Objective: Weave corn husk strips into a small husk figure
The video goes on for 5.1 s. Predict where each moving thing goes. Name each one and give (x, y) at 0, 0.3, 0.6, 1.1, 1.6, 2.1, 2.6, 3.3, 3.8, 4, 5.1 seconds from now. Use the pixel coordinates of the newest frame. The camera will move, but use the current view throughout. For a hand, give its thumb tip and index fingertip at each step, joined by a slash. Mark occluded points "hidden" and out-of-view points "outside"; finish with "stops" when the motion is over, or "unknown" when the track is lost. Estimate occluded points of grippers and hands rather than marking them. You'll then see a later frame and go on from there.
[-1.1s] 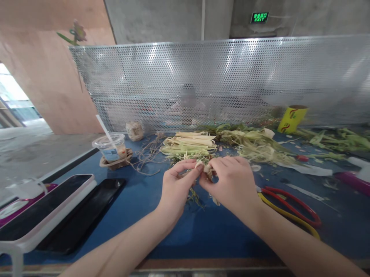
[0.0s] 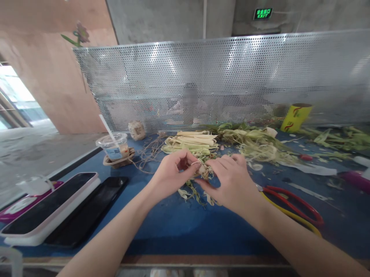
corn husk figure: (205, 172) (202, 172) (202, 173) (210, 181) (214, 175) (207, 174) (197, 170) (200, 171) (200, 172) (197, 174) (213, 169)
left hand: (200, 165)/(197, 167) (200, 164)/(197, 167) (203, 168)/(201, 165) (199, 168)/(199, 152) (197, 171)/(206, 160) (199, 170)/(199, 155) (193, 169)/(197, 156) (194, 167)/(196, 158) (192, 164)/(194, 156) (192, 175)/(202, 163) (208, 191)/(221, 193)
right hand: (200, 176)/(207, 171) (202, 177)/(202, 168) (203, 175)/(204, 170) (211, 185)/(204, 163) (200, 175)/(200, 170) (209, 169)/(199, 156) (205, 176)/(194, 156) (208, 173)/(199, 157) (208, 175)/(198, 163) (206, 166)/(202, 164) (199, 192)/(207, 201)

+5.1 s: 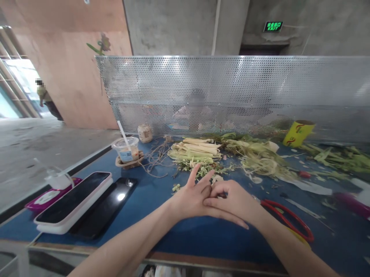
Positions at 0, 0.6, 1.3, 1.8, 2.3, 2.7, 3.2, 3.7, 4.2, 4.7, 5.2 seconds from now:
corn husk figure: (217, 181) (216, 184) (208, 191) (207, 196) (210, 192) (209, 196) (211, 199) (210, 197) (210, 194) (207, 192) (211, 191)
left hand: (212, 200)/(223, 203) (218, 226)/(232, 206) (204, 196)/(215, 187) (209, 190)/(200, 159) (203, 189)/(191, 154) (210, 189)/(194, 163) (209, 201)/(198, 173) (209, 195)/(194, 163) (208, 188)/(189, 159) (207, 189)/(195, 161) (209, 187)/(197, 162)
right hand: (205, 200)/(211, 209) (218, 198)/(220, 205) (212, 184)/(211, 190) (209, 190)/(211, 195) (211, 188)/(208, 187) (211, 190)/(208, 192) (213, 196)/(209, 201) (209, 189)/(207, 192) (212, 187)/(209, 191) (210, 189)/(207, 189) (211, 186)/(210, 188)

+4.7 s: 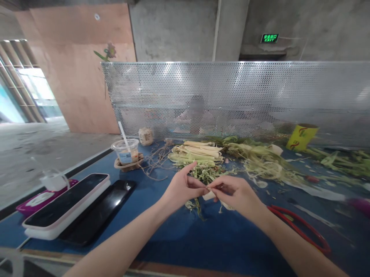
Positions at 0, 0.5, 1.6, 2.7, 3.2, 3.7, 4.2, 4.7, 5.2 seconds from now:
corn husk figure: (210, 195) (214, 193) (212, 192) (211, 194) (209, 193) (209, 192) (216, 193) (221, 196) (220, 194)
left hand: (209, 191)/(196, 162) (211, 189)/(198, 163) (213, 189)/(199, 165) (213, 189)/(203, 170) (212, 191)/(202, 169) (211, 189)/(202, 170) (211, 188)/(202, 169) (211, 186)/(203, 167) (212, 182)/(212, 161)
right hand: (212, 191)/(209, 192) (214, 188)/(212, 190) (211, 188)/(212, 189) (212, 188)/(211, 189) (210, 189)/(209, 189) (211, 187)/(210, 188) (210, 188)/(212, 189) (211, 186)/(213, 186) (216, 180)/(219, 181)

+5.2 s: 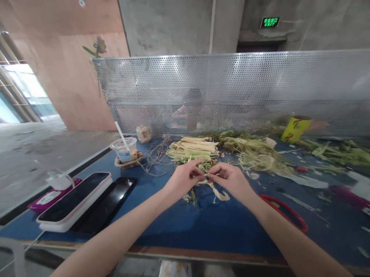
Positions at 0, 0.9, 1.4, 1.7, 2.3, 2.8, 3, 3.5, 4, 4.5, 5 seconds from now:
corn husk figure: (213, 187) (208, 191) (205, 184) (204, 186) (206, 197) (207, 199) (208, 200) (209, 197) (212, 193) (211, 185) (236, 162)
left hand: (205, 177)/(206, 157) (198, 174)/(198, 176) (201, 178)/(202, 179) (202, 181)/(204, 180) (202, 188)/(208, 189) (201, 189)/(204, 181) (203, 191)/(205, 181) (206, 187)/(205, 175) (208, 183)/(207, 170) (192, 165)/(190, 142) (158, 175)/(165, 166)
right hand: (208, 175)/(212, 176) (208, 188)/(211, 187) (211, 182)/(209, 182) (208, 184)/(209, 185) (205, 193)/(202, 187) (204, 187)/(205, 189) (205, 188)/(207, 189) (206, 184)/(212, 186) (209, 179)/(209, 182) (211, 173)/(213, 174) (242, 153)/(242, 153)

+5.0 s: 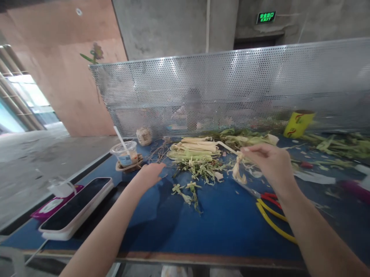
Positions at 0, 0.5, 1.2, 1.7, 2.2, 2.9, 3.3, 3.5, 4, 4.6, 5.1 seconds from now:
corn husk figure: (238, 162) (234, 176) (222, 196) (212, 198) (203, 201) (205, 201) (207, 217) (207, 219) (147, 211) (155, 206) (162, 195)
red and yellow scissors: (267, 205) (267, 205) (267, 205) (267, 205) (267, 205) (267, 205) (267, 205) (267, 205) (267, 205) (268, 204) (249, 184)
tangled brown twine: (157, 154) (159, 155) (161, 159) (159, 164) (156, 165) (155, 166) (155, 166) (154, 166) (145, 159) (152, 161) (152, 157)
left hand: (159, 178)/(166, 168) (161, 175)/(169, 173) (189, 184)/(193, 177) (209, 194)/(210, 190) (207, 194)/(205, 191) (205, 192)/(207, 193) (208, 204)/(213, 194) (210, 209)/(212, 209) (160, 204)/(159, 205) (163, 203)/(167, 201) (166, 191)/(168, 189)
right hand: (243, 152)/(244, 151) (231, 164)/(232, 166) (217, 187)/(218, 189) (210, 186)/(210, 186) (201, 187)/(204, 188) (204, 185)/(201, 179) (190, 204)/(194, 203) (191, 205)/(196, 206) (249, 184)/(251, 193) (291, 217)/(271, 203) (250, 191)/(251, 176)

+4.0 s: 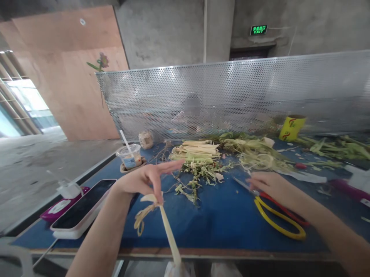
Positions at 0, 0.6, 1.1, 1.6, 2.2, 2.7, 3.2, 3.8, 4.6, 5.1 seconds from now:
corn husk figure: (157, 206) (162, 204) (168, 194) (166, 193) (157, 166) (172, 164) (194, 179) (180, 169) stops
red and yellow scissors: (271, 208) (266, 201) (248, 181) (187, 165) (240, 144) (231, 152) (234, 154) (223, 170) (223, 172) (224, 168)
tangled brown twine: (163, 156) (164, 160) (163, 156) (165, 155) (165, 152) (169, 148) (176, 143) stops
left hand: (169, 199)/(167, 202) (170, 201)/(173, 200) (172, 190)/(173, 189) (169, 189)/(171, 188) (162, 162)/(161, 162) (178, 160)/(178, 160) (198, 175)/(202, 175) (183, 168)/(187, 166) (184, 170)/(188, 168) (181, 171)/(183, 170)
right hand: (247, 183)/(250, 191) (287, 213)/(268, 201) (249, 189)/(250, 175) (177, 157)/(182, 162) (229, 140)/(234, 142) (224, 148)/(228, 153) (227, 153)/(227, 150) (216, 178)/(217, 161) (216, 178)/(218, 167) (218, 173)/(221, 164)

